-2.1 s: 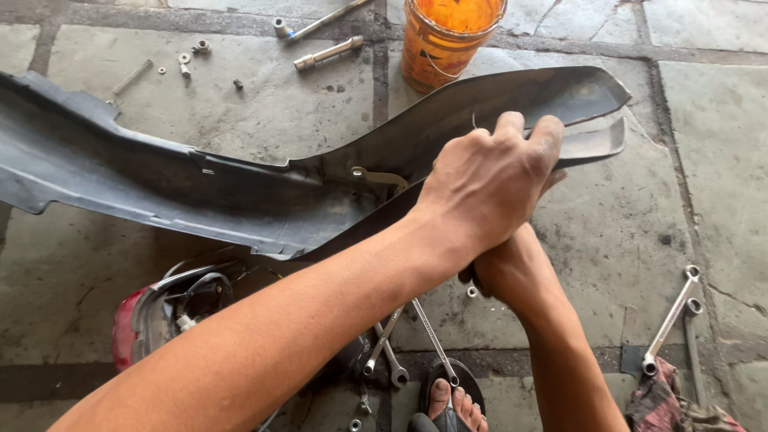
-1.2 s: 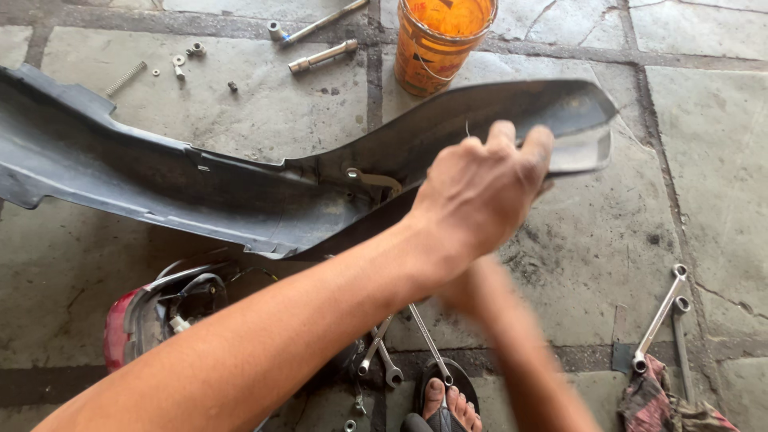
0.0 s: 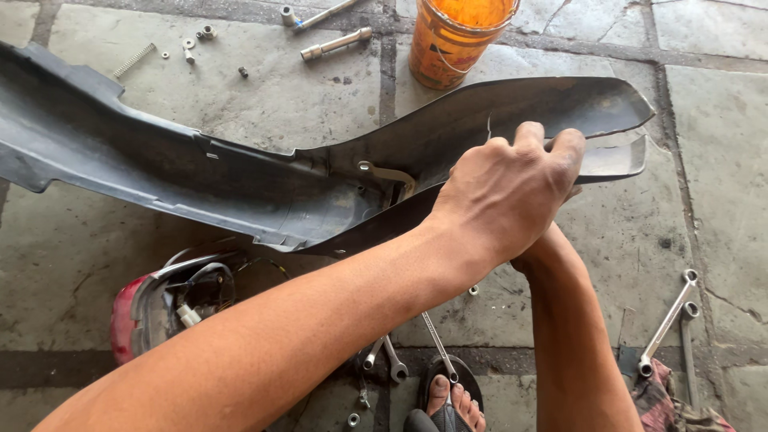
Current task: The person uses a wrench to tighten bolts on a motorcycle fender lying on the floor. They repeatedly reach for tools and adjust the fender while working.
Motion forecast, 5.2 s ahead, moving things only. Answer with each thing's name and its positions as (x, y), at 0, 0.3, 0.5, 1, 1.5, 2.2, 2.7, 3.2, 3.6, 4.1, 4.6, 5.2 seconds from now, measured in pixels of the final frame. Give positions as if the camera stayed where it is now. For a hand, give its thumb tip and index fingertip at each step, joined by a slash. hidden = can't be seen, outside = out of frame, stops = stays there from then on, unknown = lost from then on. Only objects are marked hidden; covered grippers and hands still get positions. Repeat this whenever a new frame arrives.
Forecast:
black plastic motorcycle fender: (319, 191) (320, 191) (319, 195) (344, 205) (387, 197) (347, 192) (339, 194) (339, 186) (335, 189) stops
left hand: (558, 161)/(550, 141) (571, 168)/(548, 144) (571, 163)/(542, 142) (583, 187)/(561, 148) (582, 206)/(566, 170) (574, 194)/(557, 156) (571, 193)/(556, 148) (573, 194)/(560, 154) (575, 191)/(556, 151) (568, 192)/(555, 150) (569, 186)/(549, 152) (576, 193)/(557, 154)
right hand: (477, 193)/(473, 203) (463, 200)/(459, 209) (432, 254)/(430, 260) (487, 241)/(480, 259) (455, 228)/(455, 229) (474, 246)/(476, 257) (459, 205)/(464, 192) (476, 260)/(480, 259) (463, 205)/(467, 197) (457, 220)/(472, 205) (435, 281)/(437, 286) (483, 232)/(484, 234)

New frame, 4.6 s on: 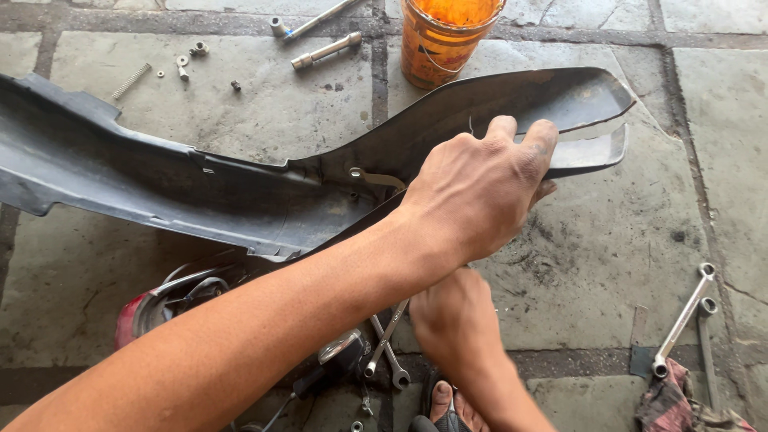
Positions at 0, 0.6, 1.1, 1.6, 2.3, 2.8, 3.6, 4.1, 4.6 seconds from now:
right hand: (426, 277)/(428, 281) (470, 226)/(473, 228) (445, 204)/(458, 192) (462, 205)/(473, 188) (458, 186)/(465, 191) (470, 172)/(464, 181) (470, 218)/(473, 205) (461, 202)/(468, 190) (459, 187)/(462, 181)

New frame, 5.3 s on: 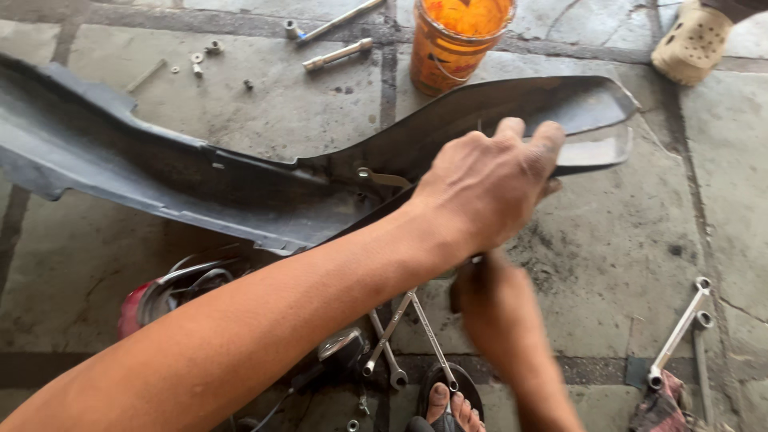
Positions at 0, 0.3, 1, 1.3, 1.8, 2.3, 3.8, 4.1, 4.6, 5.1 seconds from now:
black plastic motorcycle fender: (320, 196) (321, 197) (321, 198) (319, 195) (317, 197) (343, 197) (349, 208) (350, 211) (352, 205) (353, 198)
left hand: (553, 175)/(529, 145) (552, 176)/(533, 145) (551, 175)/(536, 146) (553, 181)/(533, 148) (554, 177)/(528, 145) (559, 205)/(546, 162) (588, 195)/(551, 153) (586, 190)/(556, 149) (586, 183)/(563, 143) (588, 188)/(564, 143)
right hand: (455, 263)/(452, 273) (465, 236)/(467, 242) (522, 147)/(502, 141) (478, 178)/(471, 175) (468, 253)/(467, 273) (492, 222)/(495, 227) (483, 203)/(484, 199) (470, 278)/(481, 281) (511, 214)/(513, 225) (494, 195)/(497, 181)

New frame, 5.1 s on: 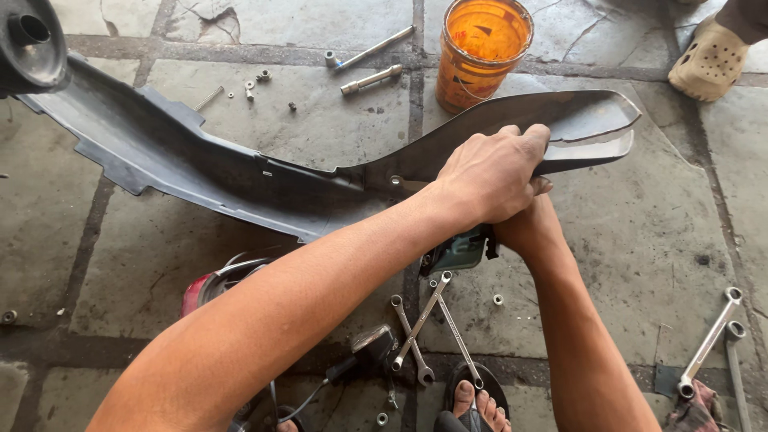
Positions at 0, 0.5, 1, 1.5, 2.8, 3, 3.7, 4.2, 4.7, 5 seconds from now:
dark metal wrench: hidden hidden hidden hidden (484, 246) (478, 246) (458, 245) hidden hidden hidden
right hand: (482, 197)/(484, 185) (481, 196)/(479, 179) (487, 190)/(491, 178) (487, 183)/(493, 177) (494, 237)/(493, 245) (490, 210)/(491, 211) (458, 236)/(468, 230) (497, 203)/(497, 214) (488, 200)/(496, 187) (490, 183)/(492, 175)

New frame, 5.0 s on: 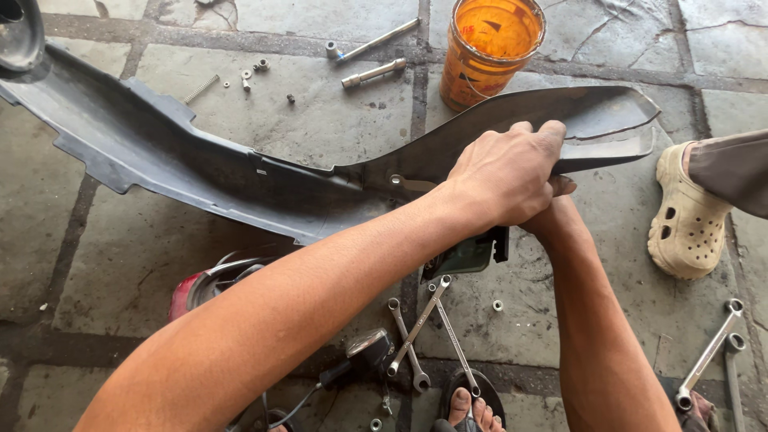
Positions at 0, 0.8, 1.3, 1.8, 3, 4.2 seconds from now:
black plastic motorcycle fender: (355, 199) (358, 195) (359, 201) (362, 197) (369, 199) (364, 163)
left hand: (572, 185)/(543, 148) (580, 186)/(551, 148) (577, 181)/(548, 143) (583, 185)/(551, 148) (569, 184)/(558, 149) (561, 154)/(580, 105)
right hand: (500, 183)/(503, 175) (503, 204)/(505, 208) (504, 189)/(508, 182) (492, 245)/(496, 242) (502, 208)/(507, 198) (496, 152)/(501, 153)

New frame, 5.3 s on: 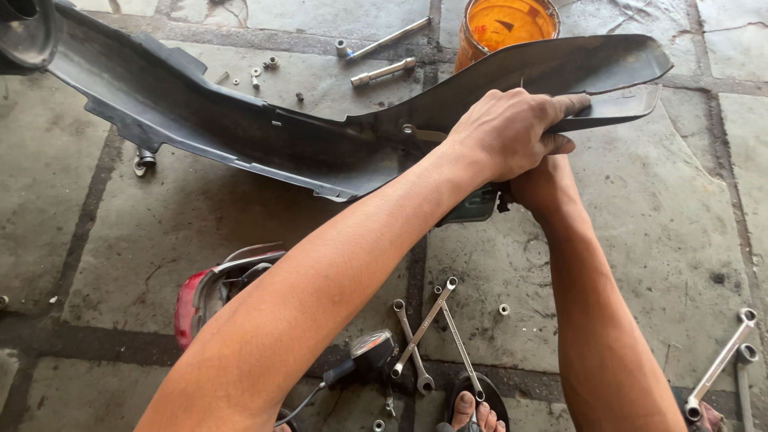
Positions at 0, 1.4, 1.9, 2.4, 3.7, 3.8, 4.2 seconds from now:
dark metal wrench: hidden hidden hidden (505, 193) hidden hidden (487, 209)
left hand: (571, 145)/(588, 94) (584, 140)/(590, 93) (577, 139)/(584, 99) (584, 134)/(589, 92) (583, 138)/(593, 94) (583, 136)/(590, 92) (589, 133)/(596, 86)
right hand: (505, 146)/(506, 152) (504, 160)/(504, 167) (471, 179)/(472, 179) (509, 182)/(506, 188) (500, 141)/(510, 129) (487, 164)/(490, 161) (495, 207)/(494, 205)

